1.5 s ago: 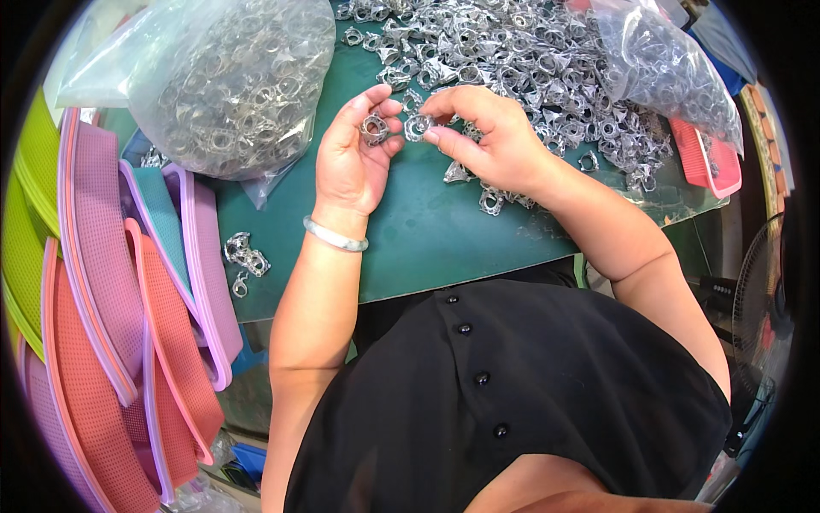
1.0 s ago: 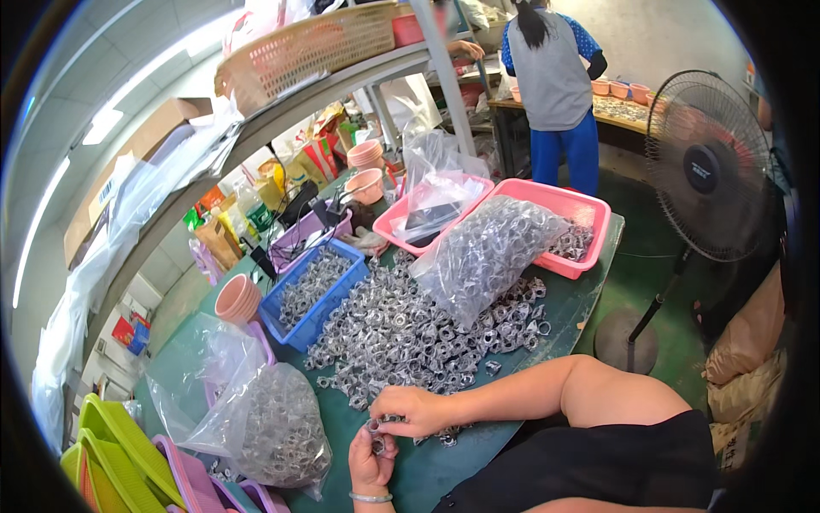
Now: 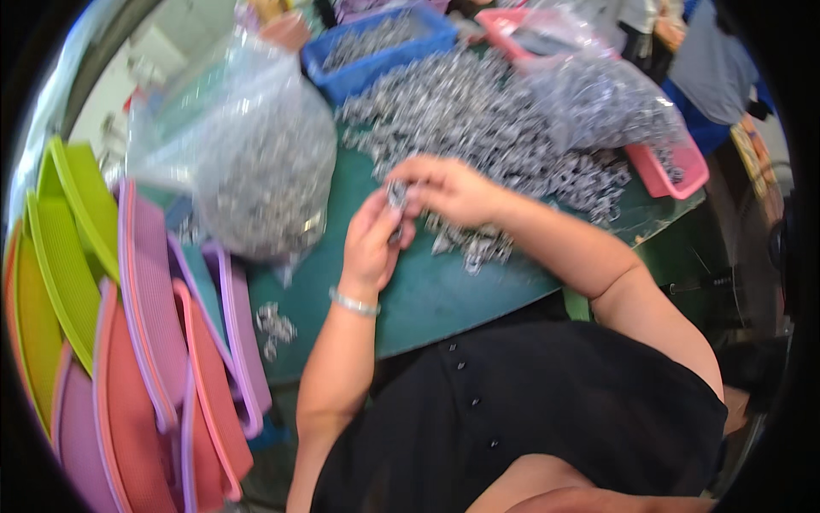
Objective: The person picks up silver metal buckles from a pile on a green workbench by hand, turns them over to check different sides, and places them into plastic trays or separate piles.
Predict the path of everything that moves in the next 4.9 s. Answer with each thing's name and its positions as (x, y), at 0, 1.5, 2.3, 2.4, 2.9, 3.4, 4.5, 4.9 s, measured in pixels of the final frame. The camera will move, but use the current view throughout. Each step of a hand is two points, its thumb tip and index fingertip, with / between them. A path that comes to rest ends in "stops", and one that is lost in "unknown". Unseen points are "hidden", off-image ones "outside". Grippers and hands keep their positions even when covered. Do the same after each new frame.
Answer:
silver metal buckle: (395, 235) (374, 223) (396, 231) stops
left hand: (395, 207)/(404, 188) (364, 192)/(374, 189) (395, 200)/(399, 190) (401, 202)/(402, 191) (398, 203)/(398, 193) (394, 202)/(399, 192) stops
right hand: (410, 196)/(392, 188) (374, 85)/(379, 78) (408, 185)/(412, 187) (411, 181)/(410, 186) (426, 198)/(401, 177) (423, 205)/(402, 179) stops

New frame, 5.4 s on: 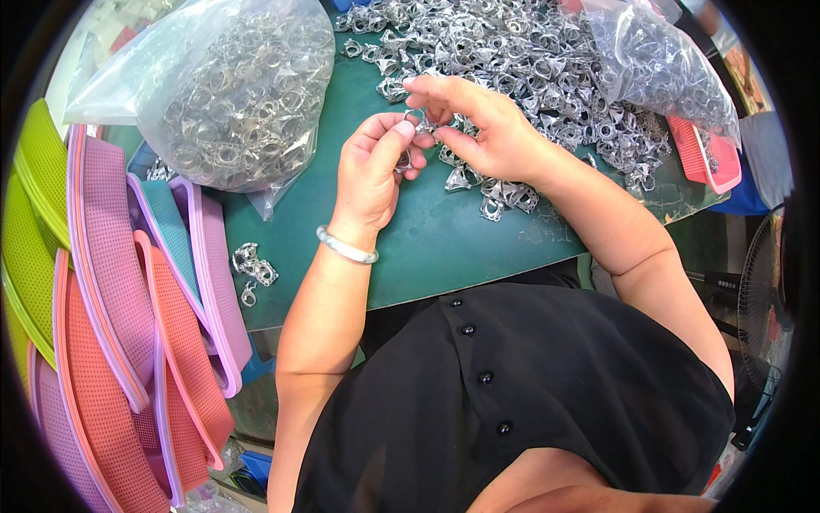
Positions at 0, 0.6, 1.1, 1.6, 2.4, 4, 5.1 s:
silver metal buckle: (404, 160) (391, 142) (380, 158) (384, 156) (382, 155) (395, 146) (383, 139)
silver metal buckle: (418, 122) (416, 123) (378, 134) (386, 138) (383, 138) hidden hidden
silver metal buckle: hidden hidden (431, 134) (434, 136) hidden (424, 122) (428, 116)
left hand: (402, 123)/(413, 118) (412, 134)/(404, 102) (366, 119)/(378, 99) (376, 115)/(390, 103) (375, 114)/(392, 108) (423, 141)/(412, 111) (412, 128)/(412, 115)
right hand: (449, 130)/(410, 87) (449, 121)/(422, 66) (457, 131)/(437, 129) (446, 130)/(437, 126) outside (436, 137)/(419, 106) (434, 139)/(427, 97)

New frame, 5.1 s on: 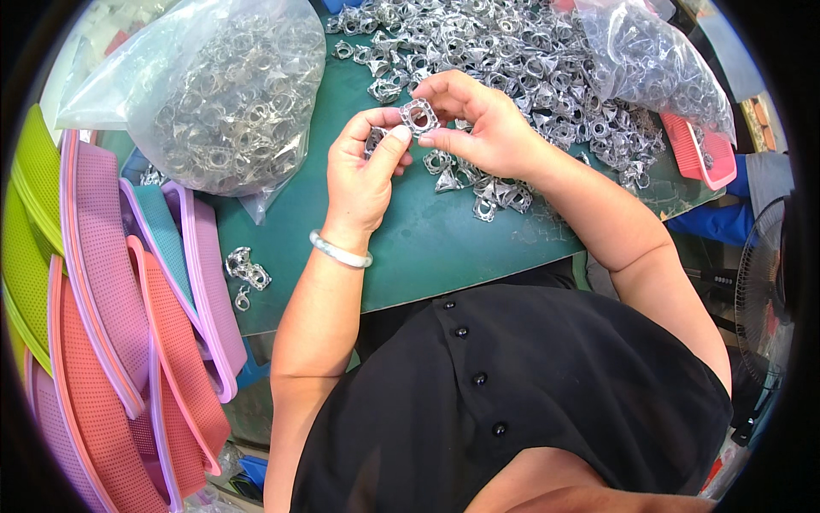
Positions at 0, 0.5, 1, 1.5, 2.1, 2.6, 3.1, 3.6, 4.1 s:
silver metal buckle: (374, 141) (373, 138) (381, 134) (385, 138) (389, 144) (391, 159) (384, 161) (401, 172) (396, 172)
silver metal buckle: (419, 117) (419, 120) (419, 121) (422, 125) (422, 127) (399, 129) (388, 126) (407, 141) (411, 133)
silver metal buckle: hidden hidden hidden hidden hidden (440, 97) (453, 111) (452, 128) hidden
left hand: (403, 129)/(403, 116) (395, 130)/(401, 115) (393, 121)/(401, 112) (410, 131)/(425, 132) (423, 144)/(411, 115) (377, 126)/(401, 97) (365, 116)/(411, 115) (382, 120)/(430, 146) (384, 121)/(431, 152)
right hand: (425, 140)/(418, 98) (424, 145)/(416, 102) (425, 143)/(417, 102) (434, 136)/(410, 86) (436, 131)/(407, 103) (447, 87)/(428, 73) (431, 129)/(409, 112) (426, 147)/(404, 128) (426, 134)/(411, 126)

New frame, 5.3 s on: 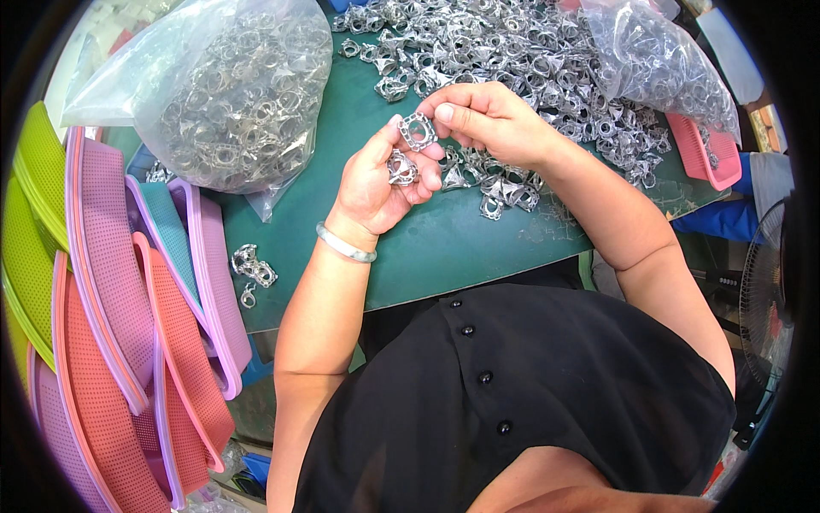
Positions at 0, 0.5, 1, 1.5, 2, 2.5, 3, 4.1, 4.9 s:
left hand: (389, 120)/(431, 146) (380, 118)/(435, 121) (392, 2)/(401, 8) outside outside unknown
right hand: (437, 112)/(416, 117) (423, 172)/(396, 133) (543, 191)/(567, 155) (543, 196)/(571, 162) (536, 186)/(562, 152) (533, 181)/(554, 147) (532, 181)/(554, 150) (555, 188)/(574, 156) (563, 189)/(583, 158)

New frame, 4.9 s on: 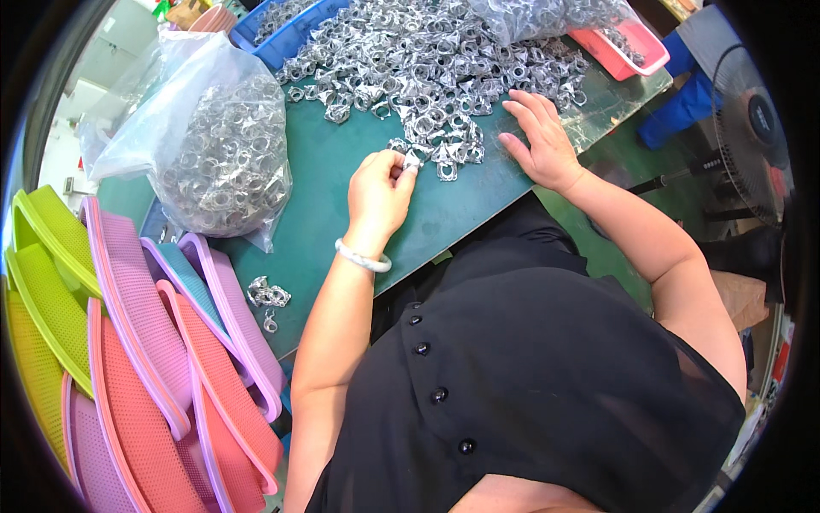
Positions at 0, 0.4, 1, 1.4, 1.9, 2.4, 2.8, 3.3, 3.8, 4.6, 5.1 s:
silver metal buckle: (409, 160) (392, 153) (396, 154) stops
left hand: (409, 170)/(403, 168) (379, 162)/(389, 160) (392, 155)/(388, 141) (392, 159)/(378, 141) (392, 163)/(390, 142) (395, 163)/(391, 141) (399, 163)/(385, 142) (394, 158)/(384, 142) (381, 152)/(380, 142) (385, 150)/(389, 139) (385, 149)/(389, 139)
right hand: (505, 137)/(509, 104) (483, 134)/(471, 105) (411, 139)/(403, 138) (419, 148)/(413, 135) (424, 163)/(395, 130) (421, 158)/(398, 130) (425, 154)/(398, 126) (424, 155)/(409, 131) (425, 158)/(416, 145) (423, 145)/(415, 142) (423, 147)/(418, 144)

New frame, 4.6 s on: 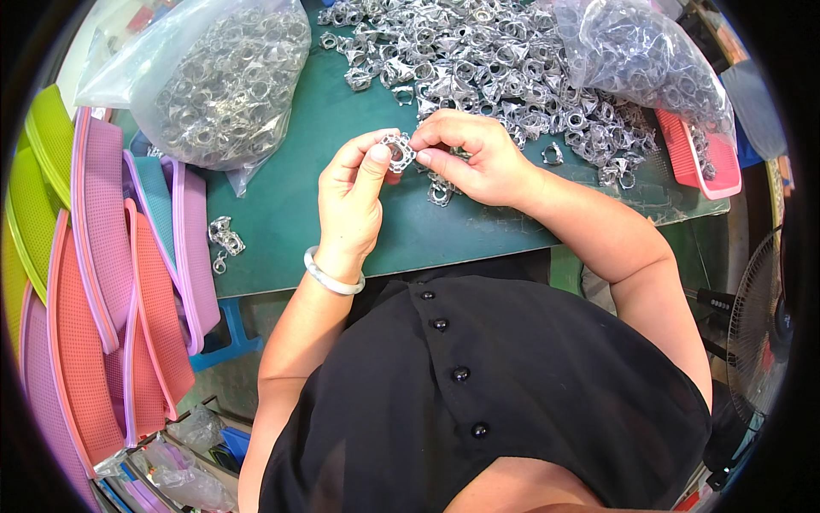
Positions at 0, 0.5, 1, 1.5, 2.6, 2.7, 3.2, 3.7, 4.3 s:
left hand: (379, 147)/(393, 134) (380, 146)/(393, 133) (376, 145)/(396, 131) (380, 147)/(400, 131) (374, 150)/(393, 134) (372, 151)/(393, 135) (372, 149)/(393, 132) (384, 151)/(397, 128) (355, 141)/(400, 144)

